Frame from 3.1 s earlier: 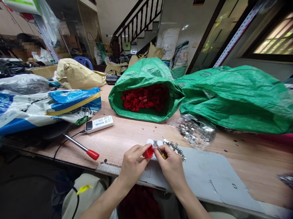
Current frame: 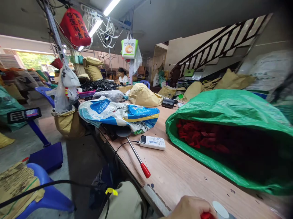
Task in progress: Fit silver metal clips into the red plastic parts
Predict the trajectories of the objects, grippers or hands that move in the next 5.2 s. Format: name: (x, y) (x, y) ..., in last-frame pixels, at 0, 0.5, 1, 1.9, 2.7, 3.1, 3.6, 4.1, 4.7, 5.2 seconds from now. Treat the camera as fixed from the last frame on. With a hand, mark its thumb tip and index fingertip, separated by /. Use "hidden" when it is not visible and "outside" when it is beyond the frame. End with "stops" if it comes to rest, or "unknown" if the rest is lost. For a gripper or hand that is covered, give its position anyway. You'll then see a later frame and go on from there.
red plastic part: hidden outside outside outside outside (206, 217) outside outside outside outside

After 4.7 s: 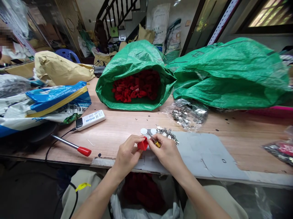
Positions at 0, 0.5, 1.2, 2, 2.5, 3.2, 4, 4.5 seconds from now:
red plastic part: (142, 144) (141, 144) (142, 144) (141, 144) (142, 145) (148, 152) (144, 146) (145, 149)
small yellow-handled screwdriver: (156, 142) (155, 141) (154, 141) hidden hidden (176, 133) (156, 138) (159, 146)
left hand: (141, 147)/(145, 140) (141, 146)/(144, 139) (141, 147)/(143, 139) (140, 147)/(143, 139) (141, 147)/(144, 139) (148, 155)/(152, 148) (146, 151)/(148, 144) (146, 154)/(150, 147)
right hand: (149, 139)/(151, 145) (147, 139)/(150, 145) (145, 140)/(148, 143) (147, 140)/(149, 148) (147, 139)/(149, 146) (166, 132)/(166, 132) (153, 139)/(151, 141) (152, 149)/(153, 147)

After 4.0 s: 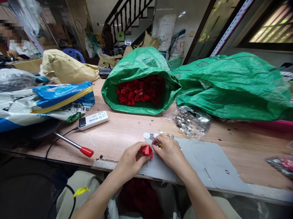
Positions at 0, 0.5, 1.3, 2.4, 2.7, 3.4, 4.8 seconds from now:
red plastic part: (147, 151) (148, 154) (148, 155) stops
small yellow-handled screwdriver: (158, 144) (162, 152) (162, 151) (164, 162) (163, 162) stops
right hand: (156, 144)/(153, 146) (155, 154)/(156, 153) (155, 152)/(157, 150) (162, 161)/(156, 162) (161, 162)/(158, 164) (160, 162)/(157, 163) (159, 161)/(159, 167)

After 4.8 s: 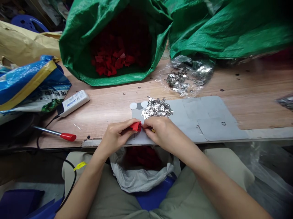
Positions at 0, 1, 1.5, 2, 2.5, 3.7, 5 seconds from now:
red plastic part: (136, 127) (120, 119) (139, 153) hidden hidden hidden hidden
red plastic part: hidden hidden hidden hidden (115, 112) (126, 114) (119, 109)
small yellow-handled screwdriver: (149, 128) hidden hidden hidden (129, 115) hidden hidden
left hand: (136, 130)/(139, 120) (116, 113)/(123, 123) (142, 157)/(141, 150) unknown
right hand: (148, 128)/(147, 134) (129, 124)/(117, 116) (146, 92)/(150, 84) (114, 67)/(117, 63) (121, 116)/(119, 116) (178, 77)/(182, 79) (177, 78)/(179, 83)

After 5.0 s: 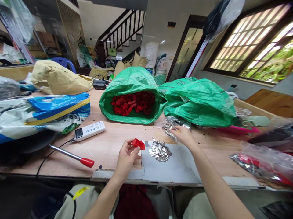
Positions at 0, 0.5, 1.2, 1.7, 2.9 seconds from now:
red plastic part: (138, 144) (142, 147) (145, 151) (144, 151) (147, 163)
small yellow-handled screwdriver: hidden (163, 144) (157, 148) (156, 148) (163, 137)
left hand: (140, 146)/(137, 141) (143, 151)/(141, 144) (144, 155)/(145, 148) (144, 154)/(143, 146) (146, 165)/(148, 158)
right hand: (171, 130)/(172, 133) (156, 145)/(158, 150) (152, 150)/(153, 154) (147, 150)/(151, 154) (159, 138)/(158, 138)

